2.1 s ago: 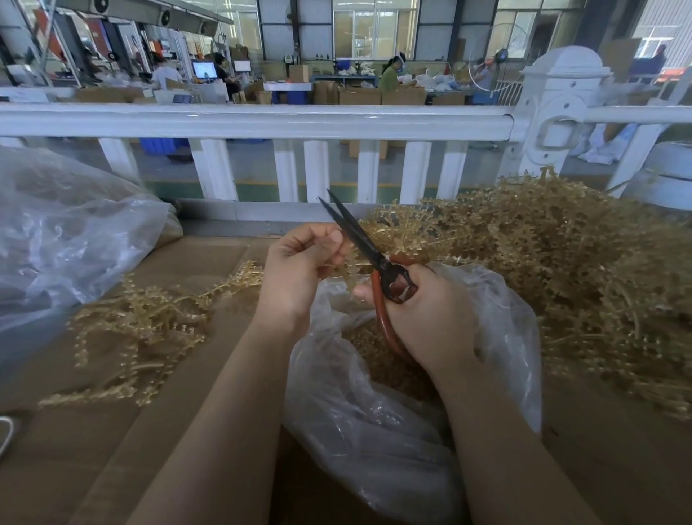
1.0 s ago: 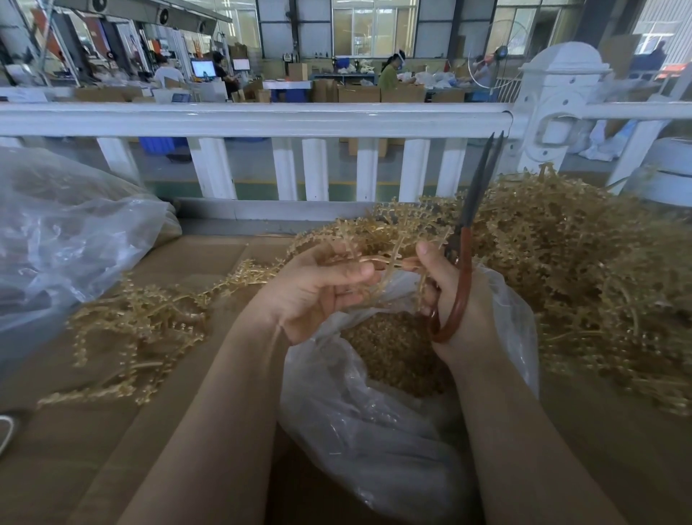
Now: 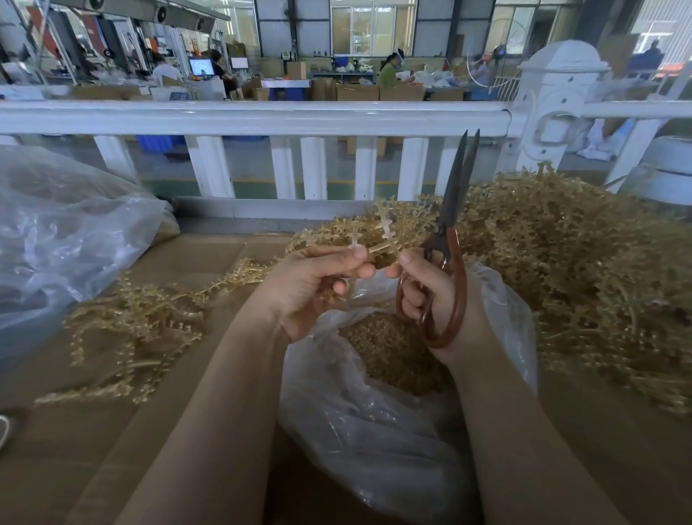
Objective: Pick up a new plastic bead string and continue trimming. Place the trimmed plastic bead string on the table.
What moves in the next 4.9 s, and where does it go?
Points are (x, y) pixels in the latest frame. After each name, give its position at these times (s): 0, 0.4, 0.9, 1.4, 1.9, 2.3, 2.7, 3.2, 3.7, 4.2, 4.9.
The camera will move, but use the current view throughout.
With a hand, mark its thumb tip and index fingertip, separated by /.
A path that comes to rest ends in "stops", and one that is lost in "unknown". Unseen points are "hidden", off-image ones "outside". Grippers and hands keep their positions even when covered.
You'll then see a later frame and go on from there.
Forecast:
red-handled scissors: (444, 238) (447, 240) (444, 236) (399, 251) (392, 257) (383, 265) (403, 251) (422, 243) (433, 238) (419, 244) (433, 237)
golden plastic bead string: (373, 249) (374, 253) (242, 202) (109, 294) hidden hidden hidden hidden hidden hidden hidden
golden plastic bead string: (249, 274) (249, 274) (249, 274) (249, 274) (261, 272) (269, 271) (267, 200) (359, 232) (362, 236) (339, 249) (354, 263)
left hand: (366, 259)/(371, 264) (346, 232)/(379, 250) (250, 203)/(263, 202) (183, 291)/(154, 284) (276, 268)/(271, 244) (269, 273)/(270, 273) (246, 213)/(263, 219) (331, 222)/(347, 232) (347, 242)/(351, 232) (343, 225)/(333, 243) (342, 211)/(365, 255)
right hand: (400, 252)/(399, 260) (402, 249)/(405, 261) (406, 252)/(408, 265) (388, 265)/(398, 289) (381, 265)/(397, 291) (368, 272)/(395, 288) (375, 264)/(395, 279) (389, 254)/(385, 263) (395, 256)/(402, 270) (393, 250)/(382, 266) (388, 264)/(396, 256)

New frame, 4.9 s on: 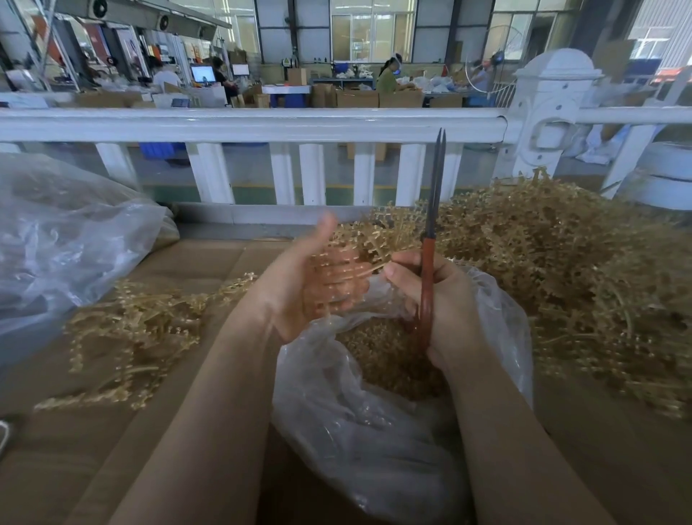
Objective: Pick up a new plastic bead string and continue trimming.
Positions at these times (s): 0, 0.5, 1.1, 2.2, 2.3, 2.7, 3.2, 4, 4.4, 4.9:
red-handled scissors: (428, 244) (421, 244) (418, 246) (375, 271) stops
golden plastic bead string: (346, 271) (355, 257) (357, 269) (299, 228) (298, 229) (296, 230) (296, 231) (302, 232) (303, 235) (311, 243)
left hand: (338, 218)/(362, 261) (370, 266)/(369, 272) (372, 267)/(371, 269) (326, 241)/(329, 236) (326, 240)/(329, 235) (322, 239)/(322, 237) (326, 241)/(327, 240) (330, 244)/(327, 240) (333, 249)/(333, 245) (339, 262)/(342, 258)
right hand: (384, 270)/(393, 262) (377, 273)/(385, 264) (375, 264)/(382, 270) (348, 294)/(378, 287) (348, 295)/(379, 290) (346, 295)/(385, 297) (348, 294)/(380, 292) (345, 300)/(387, 305) stops

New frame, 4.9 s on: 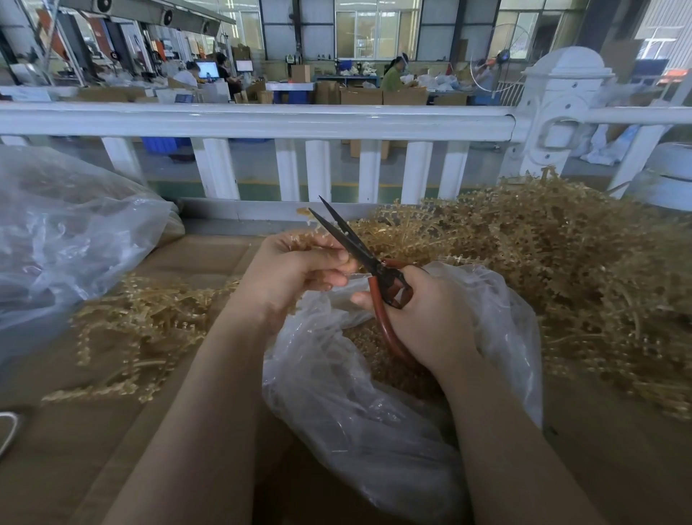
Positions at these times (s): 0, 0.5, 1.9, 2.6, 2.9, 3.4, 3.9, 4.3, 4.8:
red-handled scissors: (382, 273) (379, 276) (378, 278) (380, 276) (379, 277) (380, 277) (393, 266) (426, 246) (435, 242)
golden plastic bead string: (322, 238) (317, 238) (323, 249) (322, 255) (322, 255) (323, 259) (339, 274) (364, 269) (366, 267)
left hand: (346, 258)/(349, 254) (330, 235)/(333, 242) (324, 239)/(338, 244) (336, 249)/(346, 250) (334, 248)/(347, 247) (335, 252)/(347, 250) (353, 266)/(360, 267) (370, 274)/(372, 273) (377, 295)/(374, 271)
right hand: (357, 300)/(392, 303) (351, 300)/(385, 305) (347, 303)/(382, 303) (349, 296)/(378, 291) (348, 299)/(376, 298) (349, 298)/(383, 304) (363, 277)/(373, 290) (388, 262)/(389, 273) (398, 255)/(398, 270)

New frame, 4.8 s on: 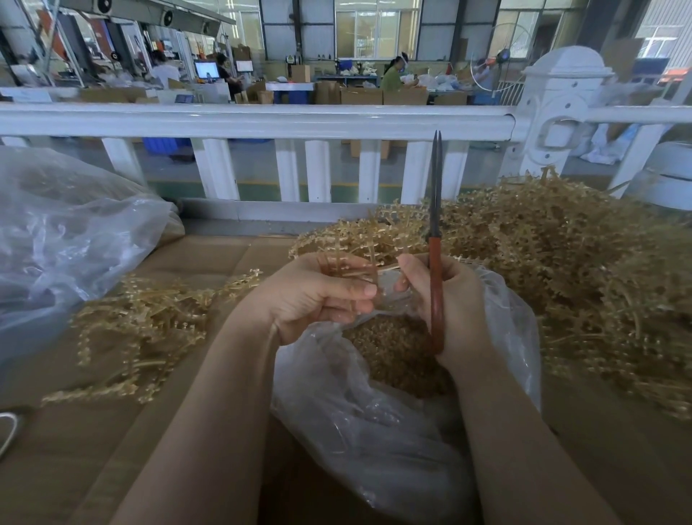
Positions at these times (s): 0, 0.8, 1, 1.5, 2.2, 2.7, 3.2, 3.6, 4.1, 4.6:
red-handled scissors: (435, 242) (379, 275) (378, 275) (377, 275) (381, 274) (377, 277) (372, 285) (379, 277) stops
golden plastic bead string: (365, 267) (313, 204) (324, 207) (324, 206) (348, 223) (346, 227) (297, 207) (334, 248) (335, 257) (332, 258)
left hand: (376, 296)/(374, 271) (334, 247)/(329, 230) (338, 249)/(334, 232) (337, 246)/(338, 239) (344, 258)/(347, 250) (338, 258)/(341, 251) (304, 235)/(307, 226) (338, 250)/(344, 244) (331, 248)/(341, 249) (342, 255)/(350, 254)
right hand: (397, 255)/(397, 270) (346, 296)/(376, 285) (348, 296)/(377, 286) (345, 299)/(378, 299) (349, 297)/(385, 301) (350, 299)/(378, 302) (345, 302)/(365, 290) (353, 297)/(379, 295) (357, 294)/(386, 292) (356, 292)/(394, 299)

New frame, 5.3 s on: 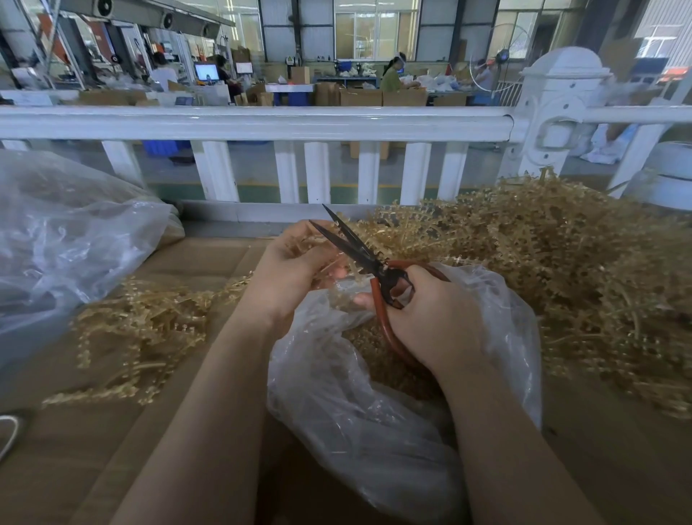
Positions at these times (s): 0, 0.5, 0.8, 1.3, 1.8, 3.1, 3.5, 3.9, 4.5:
red-handled scissors: (383, 274) (382, 275) (380, 276) (381, 276) (381, 276) (421, 249) (429, 247) (432, 245) (454, 242)
golden plastic bead string: (339, 264) (344, 267) (341, 269) (340, 273) (342, 272) (353, 257) (364, 265) (364, 265) (382, 271)
left hand: (336, 248)/(344, 239) (333, 256)/(337, 242) (330, 245)/(341, 241) (329, 245)/(347, 246) (327, 243)/(341, 245) (328, 241)/(341, 247) (355, 262)/(350, 243) (352, 265)/(349, 238) (366, 291)/(363, 287)
right hand: (359, 292)/(394, 298) (358, 291)/(391, 295) (353, 297)/(388, 295) (350, 301)/(384, 299) (350, 305)/(383, 305) (390, 256)/(397, 288) (394, 259)/(393, 276) (396, 259)/(396, 279) (421, 249)/(412, 274)

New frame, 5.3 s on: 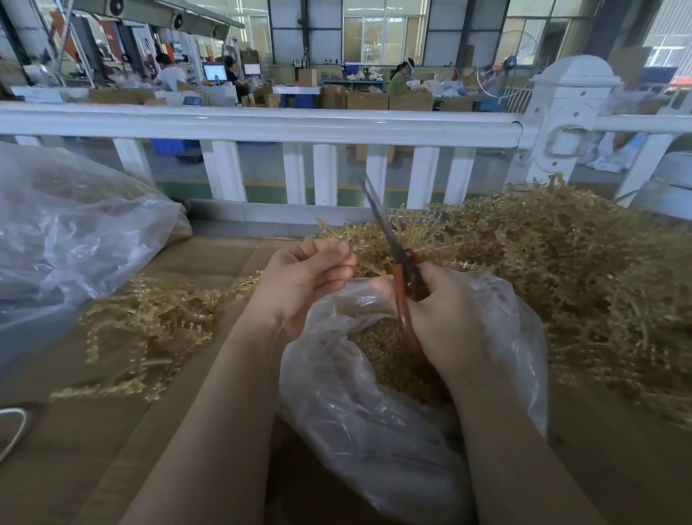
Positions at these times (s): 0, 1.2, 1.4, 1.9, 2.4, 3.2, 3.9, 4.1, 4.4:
red-handled scissors: (403, 264) (389, 276) (389, 277) (390, 275) (402, 264) (398, 267) (393, 271) stops
golden plastic bead string: (348, 245) (337, 225) (338, 225) (340, 226) (370, 250) (367, 225) (356, 220) (354, 220) (350, 219)
left hand: (347, 248)/(350, 253) (346, 250)/(353, 249) (348, 252)/(356, 248) (358, 254)/(360, 249) (375, 266)/(373, 265) (359, 249)/(368, 249) (352, 244)/(363, 238) (351, 244)/(361, 239) (348, 245)/(358, 241)
right hand: (370, 280)/(394, 290) (358, 297)/(403, 306) (360, 296)/(407, 305) (361, 297)/(395, 304) (377, 273)/(390, 297) (368, 286)/(398, 286) (364, 290)/(404, 298) (365, 289)/(403, 302) (364, 290)/(405, 305)

